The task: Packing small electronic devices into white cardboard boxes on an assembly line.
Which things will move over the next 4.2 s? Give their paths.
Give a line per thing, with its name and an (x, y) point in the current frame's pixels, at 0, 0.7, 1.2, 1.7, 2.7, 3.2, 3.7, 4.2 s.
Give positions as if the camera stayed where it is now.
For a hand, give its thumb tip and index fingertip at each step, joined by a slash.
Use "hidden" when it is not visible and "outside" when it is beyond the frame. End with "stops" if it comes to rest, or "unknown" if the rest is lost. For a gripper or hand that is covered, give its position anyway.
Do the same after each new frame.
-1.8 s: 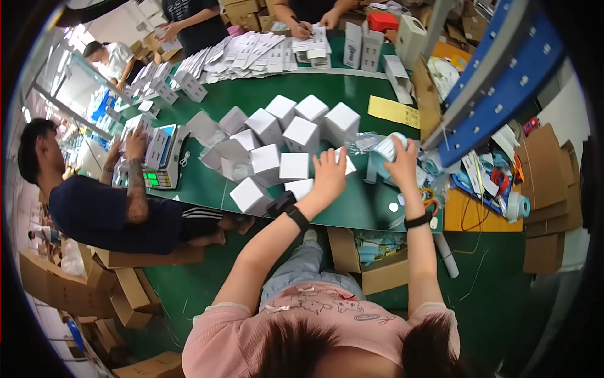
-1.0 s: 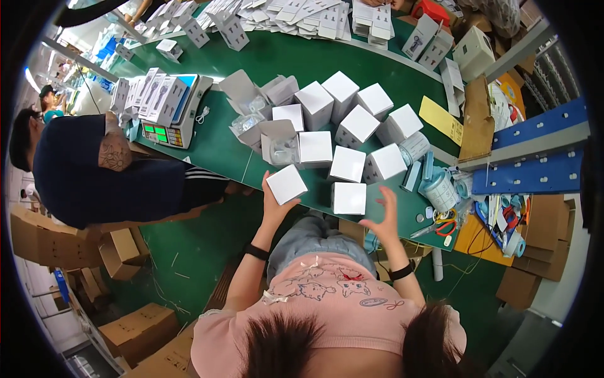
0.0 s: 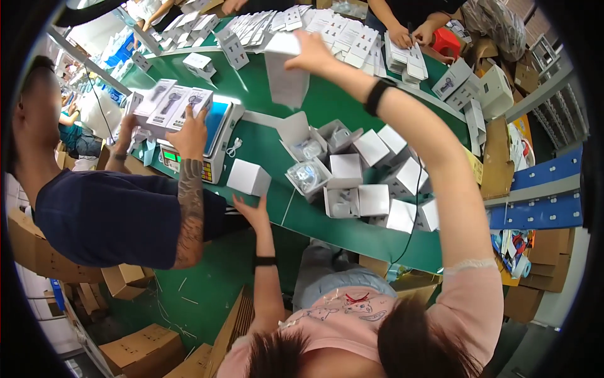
closed white box: (286, 71) (265, 146) (265, 146) (264, 147) (181, 90) hidden hidden hidden
white box with bagged device: (308, 178) (311, 181) (303, 181) (308, 182) (283, 226) (295, 207) (289, 189) (289, 189)
white box with bagged device: (292, 59) (292, 59) (292, 59) (292, 59) (292, 59) (344, 66) (427, 63) (484, 294)
left hand: (263, 195)/(233, 194) (322, 196)/(289, 173) (317, 196)/(285, 174) (318, 198)/(288, 175) (295, 236)/(275, 215) (305, 212)/(270, 197) (298, 233)/(274, 221) (407, 306)/(434, 248)
right hand: (284, 68)/(293, 34) (339, 110)/(314, 105) (324, 119)/(307, 106) (269, 150)/(270, 135) (347, 119)/(336, 105) (341, 75)/(350, 48) (471, 35)/(479, 8) (464, 260)/(455, 244)

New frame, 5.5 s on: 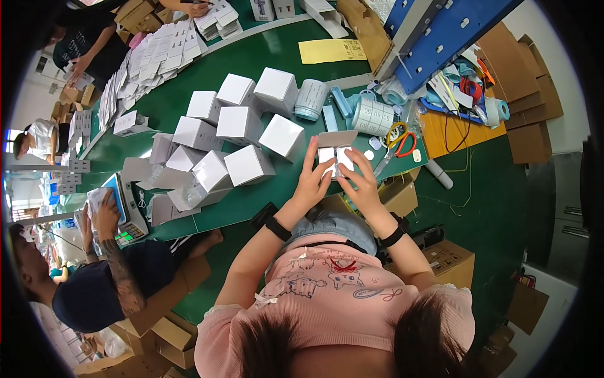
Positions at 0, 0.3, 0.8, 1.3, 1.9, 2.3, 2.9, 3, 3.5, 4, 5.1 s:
white box with bagged device: (335, 159) (341, 164) (338, 168) (337, 165) (337, 166) (335, 167) (335, 161) (341, 161) (316, 137) (336, 166) (159, 206)
white box with bagged device: (189, 191) (189, 191) (189, 191) (189, 191) (189, 191) (189, 191) (189, 191) (189, 191) (189, 191) (201, 185) (204, 242)
left hand: (330, 172)/(333, 157) (333, 179)/(335, 162) (334, 188)/(340, 165) (331, 182)/(340, 164) (331, 183)/(338, 169) (334, 185)/(341, 179) (335, 185)/(340, 177) (341, 184)/(349, 176) (282, 197)/(280, 190) (223, 196)/(202, 191) (229, 249)/(227, 247)
right hand: (341, 178)/(342, 166) (340, 178)/(351, 153) (350, 187)/(340, 171) (349, 181)/(341, 173) (350, 182)/(346, 176) (349, 183)/(351, 178) (335, 180)/(341, 148) (339, 175)/(345, 148) (316, 154)/(332, 126) (341, 187)/(342, 166) (230, 230)/(219, 208)

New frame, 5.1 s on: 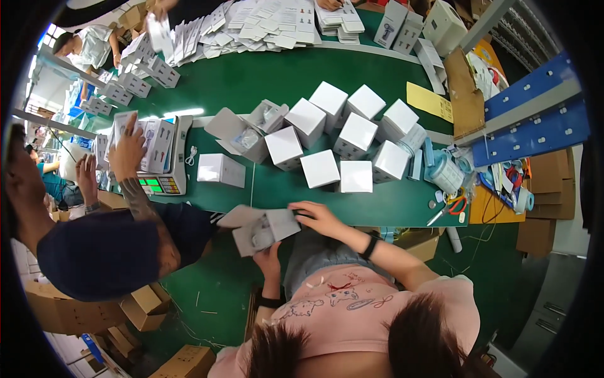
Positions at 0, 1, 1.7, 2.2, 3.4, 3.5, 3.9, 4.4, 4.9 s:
white box with bagged device: (264, 230) (414, 203) (409, 198) (416, 198) (414, 203) (414, 203) (413, 199) (409, 202) (378, 215)
left hand: (276, 243)/(273, 240) (400, 216)/(408, 198) (396, 211)/(401, 202) (407, 202)/(402, 186) (399, 218)/(407, 204) (400, 221)/(409, 206) (401, 212)/(411, 199) (397, 215)/(408, 204) (370, 232)/(375, 220)
right hand: (297, 227)/(291, 201) (412, 213)/(414, 202) (414, 207)/(405, 202) (417, 217)/(420, 204) (411, 221)/(415, 205) (412, 221)/(415, 206) (411, 214)/(414, 203) (412, 217)/(412, 209) (398, 234)/(401, 209)

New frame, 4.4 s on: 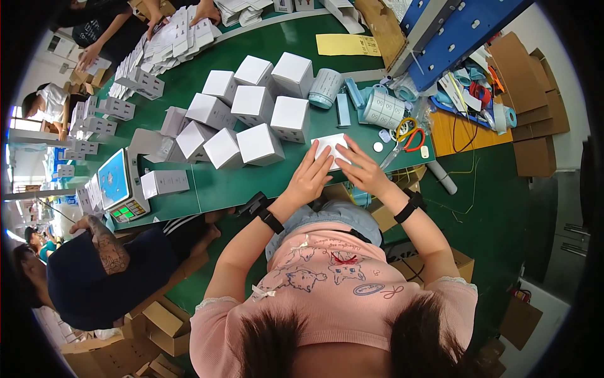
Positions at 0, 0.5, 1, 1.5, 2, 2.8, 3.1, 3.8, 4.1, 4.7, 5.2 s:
white box with bagged device: (331, 152) (294, 176) (195, 188) (166, 195) hidden hidden hidden hidden hidden hidden hidden
white box with bagged device: (175, 121) (175, 121) (175, 123) (105, 116) (318, 160) (336, 153) (346, 159) (343, 158) (344, 160) (344, 166) (186, 195)
left hand: (329, 170)/(332, 155) (297, 196)/(293, 183) (205, 194)/(190, 191) (196, 200)/(167, 202) (305, 191)/(312, 126) (338, 175)/(332, 153) (341, 169)/(335, 150) (343, 179)/(347, 161) (346, 182)/(350, 164) (339, 183)/(343, 167) (193, 199)/(175, 198)
right hand: (345, 168)/(338, 158) (330, 191)/(321, 163) (191, 117)/(175, 121) (122, 77)/(115, 82) (321, 142)/(315, 131) (347, 168)/(345, 157) (353, 171)/(352, 156) (355, 174)/(348, 162) (358, 175)/(350, 166) (349, 181)/(348, 156) (171, 132)/(168, 118)

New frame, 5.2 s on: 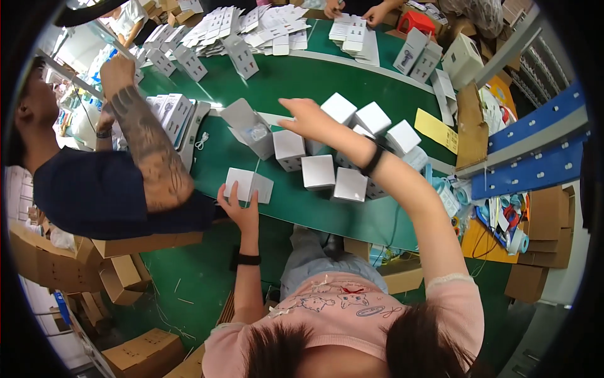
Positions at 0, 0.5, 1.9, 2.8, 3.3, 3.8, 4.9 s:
white box with bagged device: (248, 186) (240, 138) stops
white box with bagged device: (250, 129) (250, 94) (398, 221) (393, 217) (390, 217) (375, 233) (249, 179)
left hand: (252, 193)/(237, 183) (268, 181)/(215, 162) (388, 230)/(398, 220) (388, 233)/(400, 220) (384, 231)/(397, 222) (373, 251)/(381, 223) (222, 117)/(199, 110)
right hand: (279, 125)/(280, 109) (280, 84)/(274, 79) (396, 230)/(409, 219) (402, 236)/(404, 225) (395, 242)/(400, 229) (381, 250)/(394, 214) (334, 127)/(323, 115)

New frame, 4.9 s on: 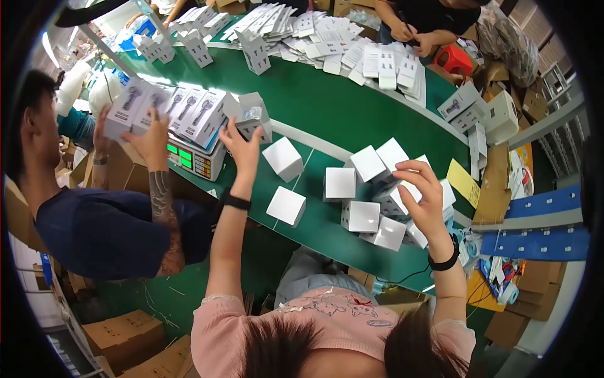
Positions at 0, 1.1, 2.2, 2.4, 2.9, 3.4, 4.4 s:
white box with bagged device: (252, 119) (422, 269) (411, 264) (410, 265) (406, 265) (355, 259) (319, 221)
left hand: (265, 132)/(242, 119) (419, 283)/(428, 258) (407, 281)/(420, 270) (406, 281)/(419, 272) (399, 283)/(412, 276) (360, 279)/(363, 264) (294, 220)/(265, 202)
right hand: (400, 189)/(395, 177) (411, 287)/(434, 270) (411, 285)/(418, 275) (413, 284)/(420, 276) (412, 287)/(417, 280) (405, 287)/(407, 277) (368, 248)/(382, 234)

